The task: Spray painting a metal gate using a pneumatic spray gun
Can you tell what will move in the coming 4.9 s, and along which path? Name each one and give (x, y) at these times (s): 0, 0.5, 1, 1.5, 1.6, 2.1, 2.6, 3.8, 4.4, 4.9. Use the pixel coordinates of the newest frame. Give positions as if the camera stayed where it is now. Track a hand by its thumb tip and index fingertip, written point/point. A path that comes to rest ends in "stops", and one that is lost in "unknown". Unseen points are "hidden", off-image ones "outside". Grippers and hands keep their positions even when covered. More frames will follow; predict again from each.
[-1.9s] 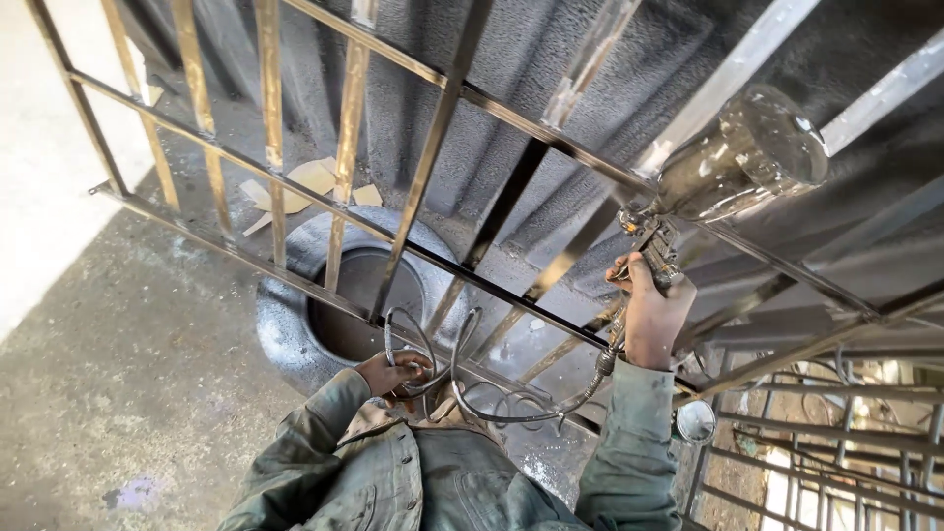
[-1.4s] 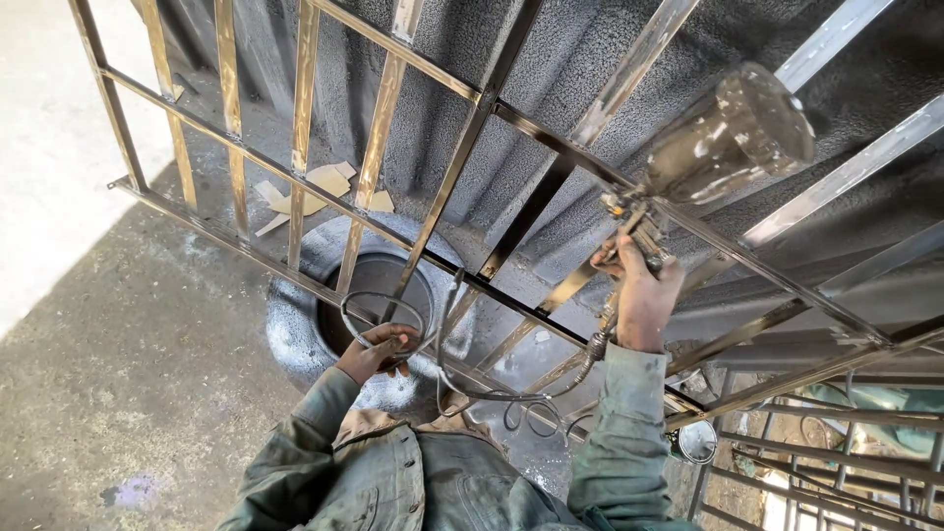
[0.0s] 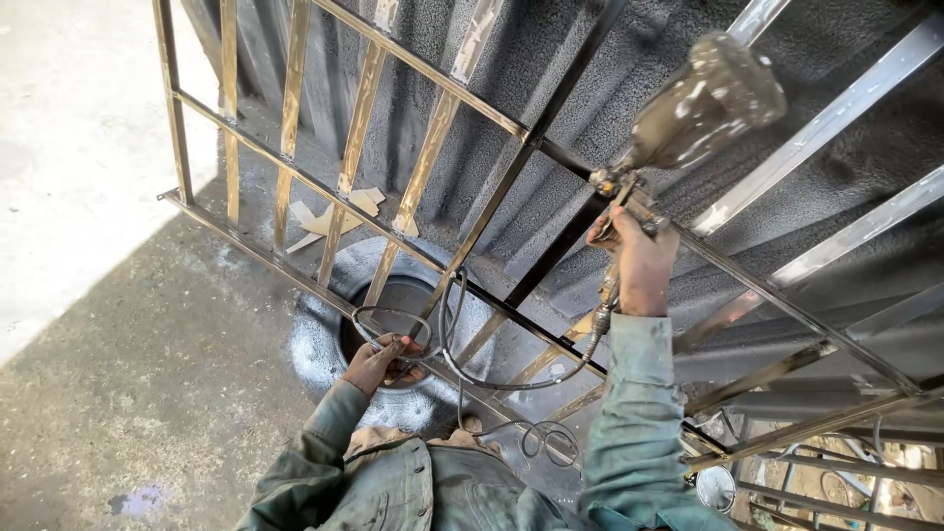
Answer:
metal spray gun with paint cup: (637, 174) (736, 202) (712, 160) (677, 120) (704, 139) (866, 251) outside outside (849, 233) (909, 193)
black air hose: (425, 354) (447, 359) (451, 359) (433, 359) (441, 364) (544, 379) (615, 385) (625, 391) (615, 376) (600, 367)
left hand: (410, 337)/(418, 346) (434, 337)/(440, 346) (444, 343)/(448, 349) (422, 342)/(431, 346) (434, 350)/(443, 354) (539, 358)/(544, 363) (607, 368)/(611, 372) (617, 369)/(620, 374) (610, 360)/(613, 361) (590, 350)/(594, 352)
right hand: (617, 204)/(620, 201) (716, 227)/(706, 234) (692, 188)/(695, 189) (666, 141)/(660, 155) (691, 161)/(686, 171) (842, 266)/(837, 272) outside/(935, 347) outside (838, 267)/(824, 264) (894, 225)/(880, 222)

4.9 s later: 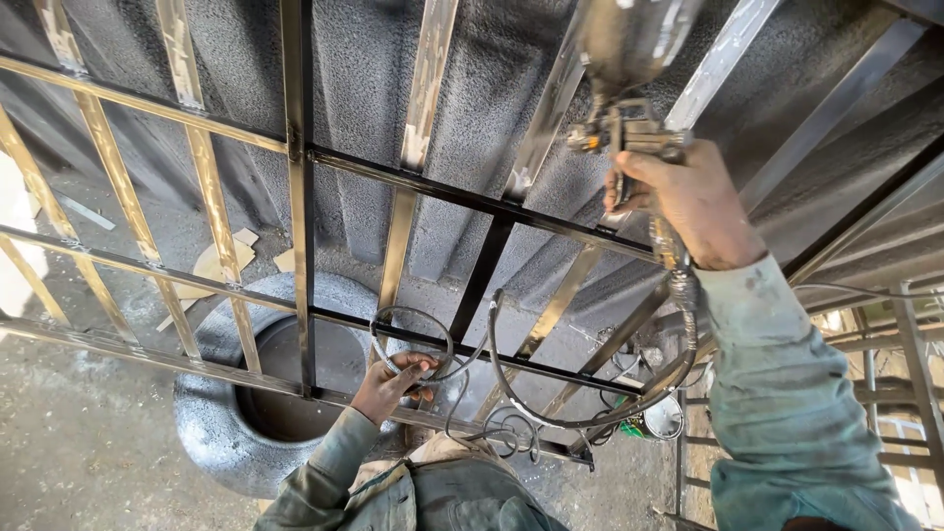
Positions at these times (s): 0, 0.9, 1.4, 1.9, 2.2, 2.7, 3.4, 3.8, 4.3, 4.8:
metal spray gun with paint cup: (619, 118) (795, 53) (645, 198) (668, 120) (748, 15) (738, 35) (735, 126) (743, 132) (660, 221) (630, 214)
black air hose: (443, 376) (438, 362) (442, 372) (439, 372) (431, 367) (425, 363) (436, 371) (428, 366) (438, 382) (435, 379)
left hand: (426, 362)/(435, 361) (416, 357)/(427, 357) (423, 360)/(435, 361) (419, 360)/(431, 361) (411, 357)/(422, 359) (407, 352)/(419, 356) (418, 356)/(428, 358) (408, 353)/(420, 354) (422, 360)/(431, 360) (417, 360)/(426, 361)
right hand: (615, 158)/(610, 155) (759, 105)/(756, 94) (637, 240)/(626, 230) (652, 173)/(642, 172) (717, 82)/(711, 78) (702, 109)/(697, 91) (719, 178)/(704, 162) (715, 184)/(706, 175) (649, 264)/(642, 246) (620, 256)/(613, 249)

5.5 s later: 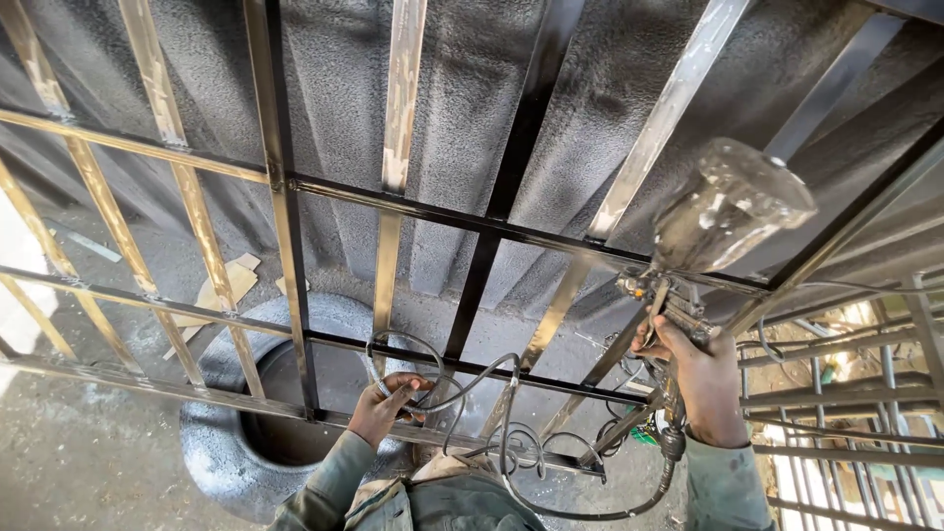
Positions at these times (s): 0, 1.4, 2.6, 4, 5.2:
metal spray gun with paint cup: (667, 283) (739, 265) (943, 118) outside (478, 130)
black air hose: (434, 407) (439, 402) (432, 392) (336, 403) (321, 407)
left hand: (415, 384)/(428, 386) (420, 380)/(433, 384) (407, 376)/(424, 380) (299, 398)/(322, 402) (282, 394)/(307, 399)
right hand: (657, 318)/(651, 314) (729, 303)/(723, 294) (892, 177)/(877, 171) (571, 63)/(569, 56) (471, 179)/(464, 166)

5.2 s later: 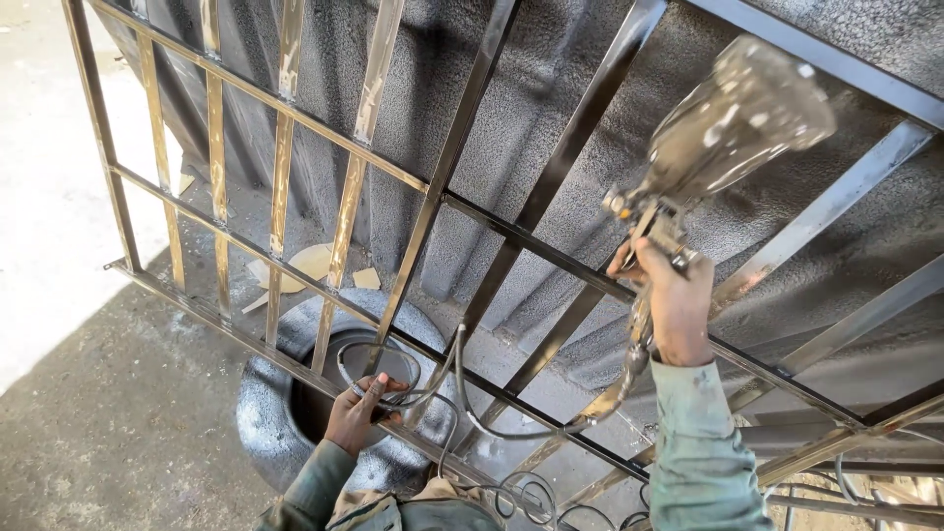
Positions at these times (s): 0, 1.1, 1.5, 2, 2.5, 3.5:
metal spray gun with paint cup: (652, 207) (624, 258) (686, 255) (605, 321) (556, 389) (493, 350)
black air hose: (410, 401) (396, 401) (400, 398) (394, 410) (359, 469) outside
left hand: (383, 379)/(399, 390) (369, 374)/(386, 384) (380, 374)/(391, 389) (375, 378)/(384, 394) (359, 454)/(359, 460) outside
right hand: (633, 244)/(627, 232) (616, 289)/(607, 284) (659, 292)/(653, 280) (596, 351)/(590, 345) (538, 408)/(535, 403) (482, 375)/(474, 369)

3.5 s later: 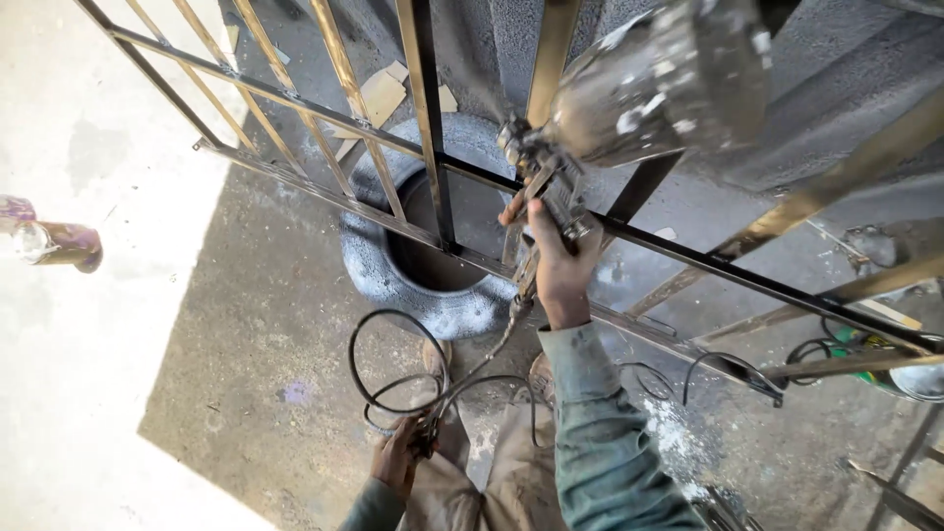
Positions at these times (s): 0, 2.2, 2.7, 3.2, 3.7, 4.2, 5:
metal spray gun with paint cup: (549, 156) (533, 60) (482, 222) (484, 272) (515, 294) (507, 303) (544, 325)
black air hose: (435, 413) hidden hidden hidden (400, 405) (402, 409) (423, 397)
right hand: (532, 204)/(521, 194) (511, 125)/(512, 103) (471, 250)/(467, 244) (473, 289)/(466, 296) (493, 316)/(500, 313) (492, 324)/(490, 323) (522, 352)/(534, 349)

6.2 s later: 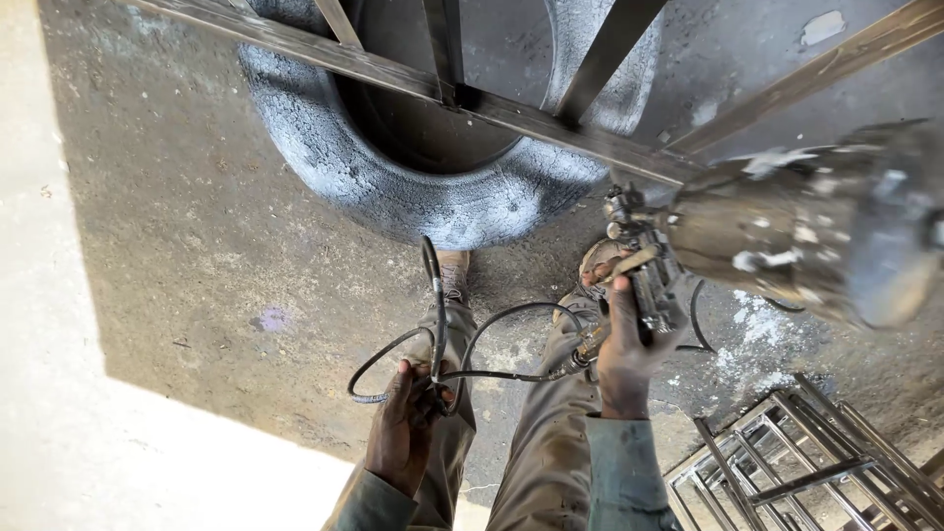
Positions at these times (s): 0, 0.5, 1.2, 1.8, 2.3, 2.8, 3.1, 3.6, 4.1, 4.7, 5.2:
metal spray gun with paint cup: (652, 239) (609, 249) (708, 283) (641, 255) (568, 212) (720, 268) (744, 293) (776, 298) (921, 370) outside outside
black air hose: (438, 378) (443, 385) (464, 393) (452, 383) (415, 376) (454, 379) (468, 385) (518, 401) (614, 410) (754, 433) (826, 481)
left hand: (402, 367)/(426, 373) (406, 372)/(429, 379) (440, 382)/(458, 377) (425, 374)/(442, 372) (382, 368)/(404, 372) (424, 373)/(439, 363) (445, 375)/(465, 383) (508, 385)/(519, 397) (608, 403)/(604, 403) (761, 425)/(748, 431) (840, 464)/(818, 484)
right hand: (615, 284)/(628, 280) (585, 295)/(607, 292) (671, 317)/(692, 334) (613, 287)/(616, 287) (542, 250)/(545, 245) (681, 297)/(707, 316) (700, 318)/(713, 334) (743, 330)/(759, 348) (875, 382)/(870, 393) outside outside

